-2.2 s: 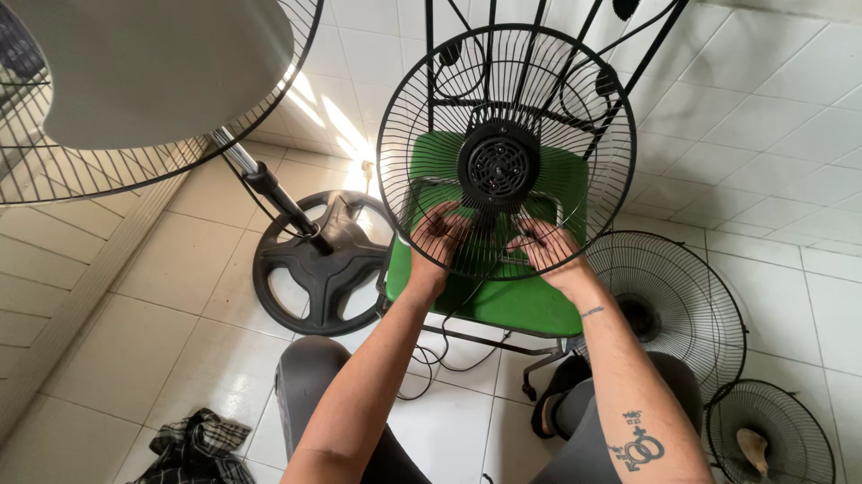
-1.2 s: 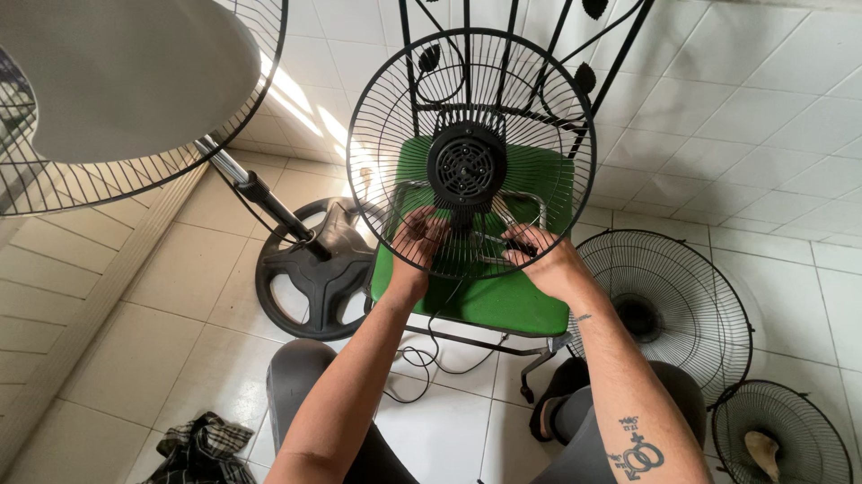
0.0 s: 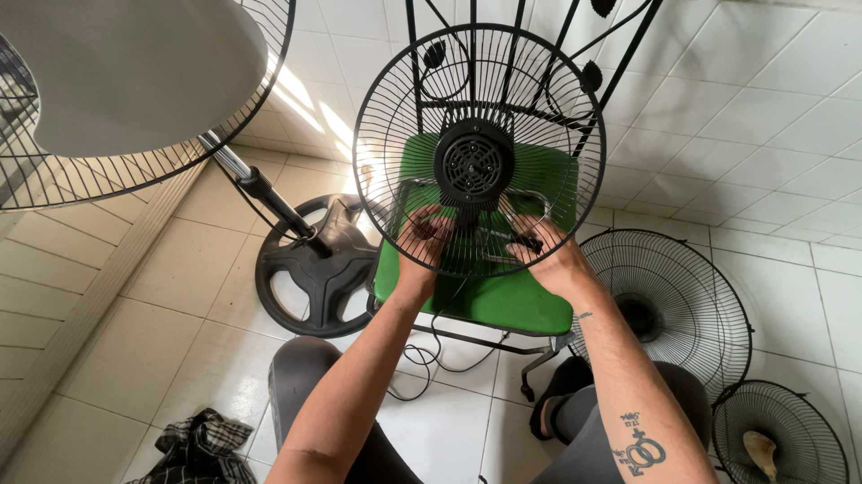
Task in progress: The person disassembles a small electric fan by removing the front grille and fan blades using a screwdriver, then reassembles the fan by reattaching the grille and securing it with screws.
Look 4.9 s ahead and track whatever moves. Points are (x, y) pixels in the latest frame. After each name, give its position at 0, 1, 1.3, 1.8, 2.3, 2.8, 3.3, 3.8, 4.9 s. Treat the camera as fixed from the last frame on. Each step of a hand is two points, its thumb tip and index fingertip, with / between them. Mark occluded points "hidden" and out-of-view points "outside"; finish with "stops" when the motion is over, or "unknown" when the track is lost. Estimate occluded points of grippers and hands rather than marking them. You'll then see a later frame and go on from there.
left hand: (446, 225)/(438, 208) (451, 227)/(440, 215) (451, 225)/(441, 215) (452, 225)/(444, 220) (452, 225)/(444, 220) (453, 225)/(444, 218) (452, 226)/(442, 221) (454, 226)/(444, 222) (376, 219)/(406, 206)
right hand: (512, 245)/(516, 225) (513, 240)/(525, 228) (515, 237)/(523, 223) (515, 239)/(524, 223) (514, 241)/(525, 225) (512, 243)/(524, 224) (510, 248)/(520, 233) (512, 246)/(522, 242) (524, 235)/(534, 218)

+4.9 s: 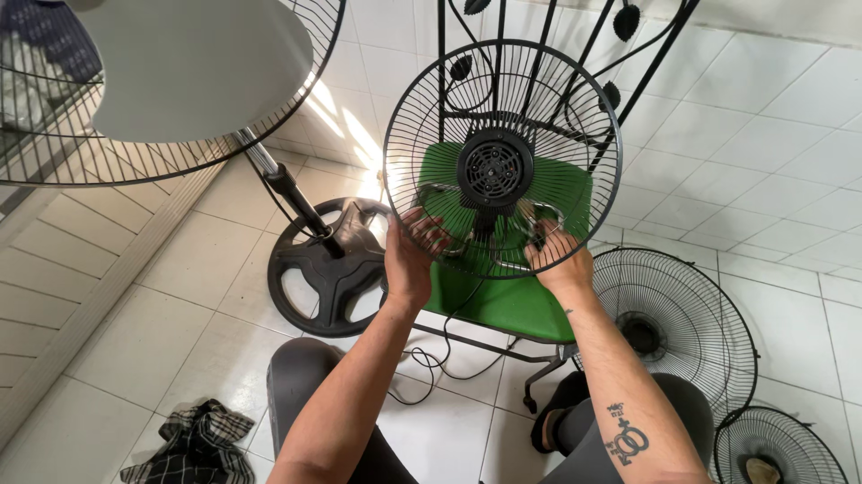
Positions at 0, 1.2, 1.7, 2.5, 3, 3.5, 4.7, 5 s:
black-handled screwdriver: (536, 235) (551, 208) (516, 241) (490, 211) (483, 173) (579, 211) (657, 212) (650, 220)
paintbrush with orange-tipped handle: (529, 221) (536, 173) (491, 236) (458, 227) (440, 206) (523, 226) (606, 202) (597, 208)
left hand: (391, 218)/(421, 208) (450, 231)/(458, 218) (463, 233)/(467, 216) (443, 234)/(428, 196) (442, 239)/(419, 196) (437, 238)/(418, 195) (445, 240)/(429, 197) (421, 229)/(413, 182)
right hand: (533, 242)/(543, 226) (541, 214)/(556, 206) (504, 259)/(519, 250) (470, 236)/(480, 230) (460, 197)/(477, 194) (542, 218)/(556, 218) (619, 220)/(621, 221) (614, 228)/(614, 227)

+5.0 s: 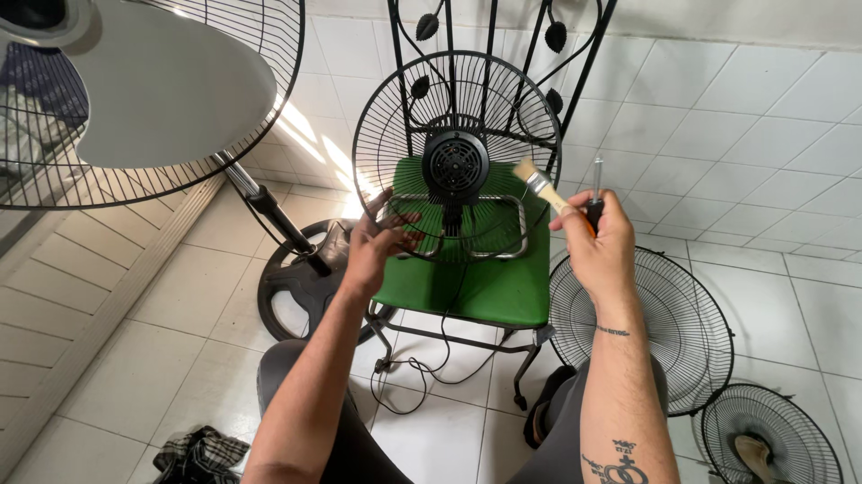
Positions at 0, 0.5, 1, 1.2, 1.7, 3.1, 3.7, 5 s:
black-handled screwdriver: (595, 200) (526, 219) (517, 211) (519, 205) (515, 191) (493, 171) (474, 161) (475, 130)
paintbrush with orange-tipped handle: (551, 195) (487, 254) (455, 477) hidden hidden hidden hidden hidden
left hand: (399, 230)/(389, 189) (391, 219)/(367, 184) (410, 222)/(391, 196) (411, 223)/(395, 197) (422, 227)/(406, 195) stops
right hand: (566, 210)/(567, 210) (521, 233)/(519, 226) (511, 220)/(516, 209) (510, 214)/(518, 196) (508, 199)/(512, 181) (494, 181)/(505, 168) (499, 178)/(498, 168) (483, 145)/(486, 129)

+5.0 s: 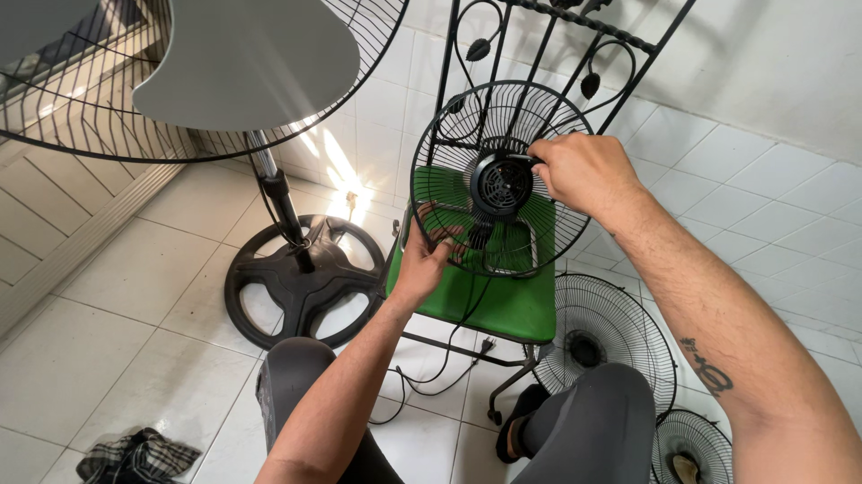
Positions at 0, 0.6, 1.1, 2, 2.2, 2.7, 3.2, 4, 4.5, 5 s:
left hand: (447, 240)/(434, 202) (448, 241)/(435, 201) (447, 241)/(435, 202) (431, 220)/(404, 163) (428, 217)/(406, 159) (428, 213)/(407, 156) (451, 213)/(447, 156) (516, 210)/(506, 154) stops

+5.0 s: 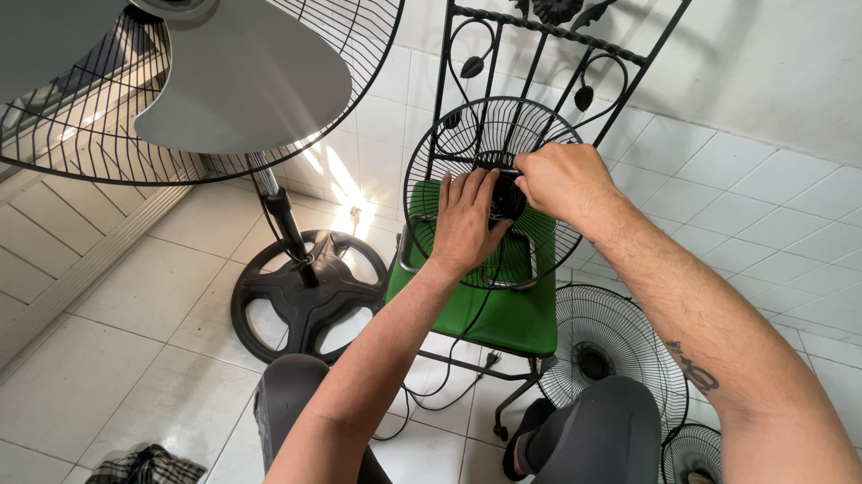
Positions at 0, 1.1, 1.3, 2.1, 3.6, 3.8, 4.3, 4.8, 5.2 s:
black-handled screwdriver: (513, 172) hidden hidden (669, 311) (570, 222) (560, 221) (546, 231) (546, 236) (543, 237)
left hand: (505, 224)/(492, 169) (504, 225)/(494, 171) (503, 222)/(493, 169) (612, 311)/(629, 276) (491, 238)/(491, 198) (475, 236)/(472, 196) (496, 202)/(498, 185) stops
right hand: (519, 186)/(530, 176) (516, 186)/(517, 175) (515, 183)/(521, 172) (661, 318)/(667, 310) (560, 227)/(571, 210) (551, 225)/(561, 213) (537, 235)/(545, 227) (537, 241)/(545, 231) (535, 242)/(543, 232)

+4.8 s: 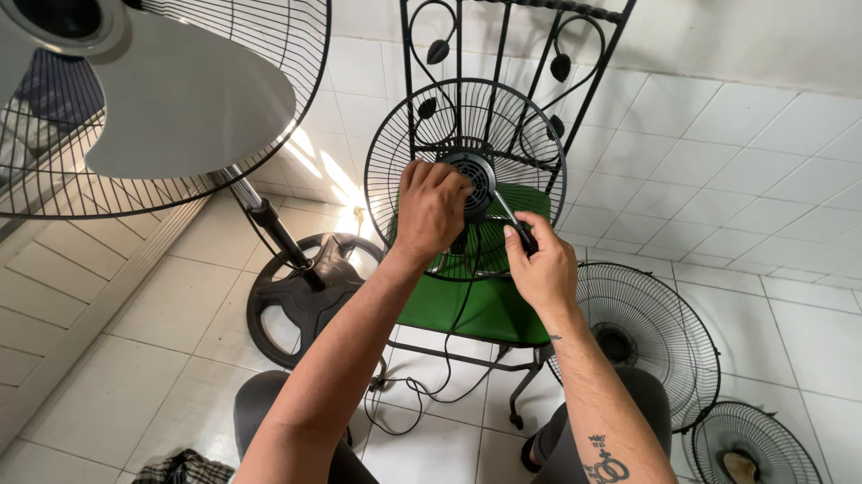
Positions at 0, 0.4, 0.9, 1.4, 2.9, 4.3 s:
black-handled screwdriver: (517, 223) (516, 224) (517, 223) (516, 225) (499, 207) (478, 191)
left hand: (464, 187)/(464, 187) (464, 189)/(466, 181) (465, 188)/(462, 189) (466, 188)/(462, 189) (450, 194)/(457, 168) (391, 229)/(352, 188)
right hand: (508, 229)/(517, 217) (507, 230)/(516, 219) (507, 230)/(516, 218) (506, 232)/(513, 220) (495, 214)/(506, 194) (482, 203)/(488, 190)

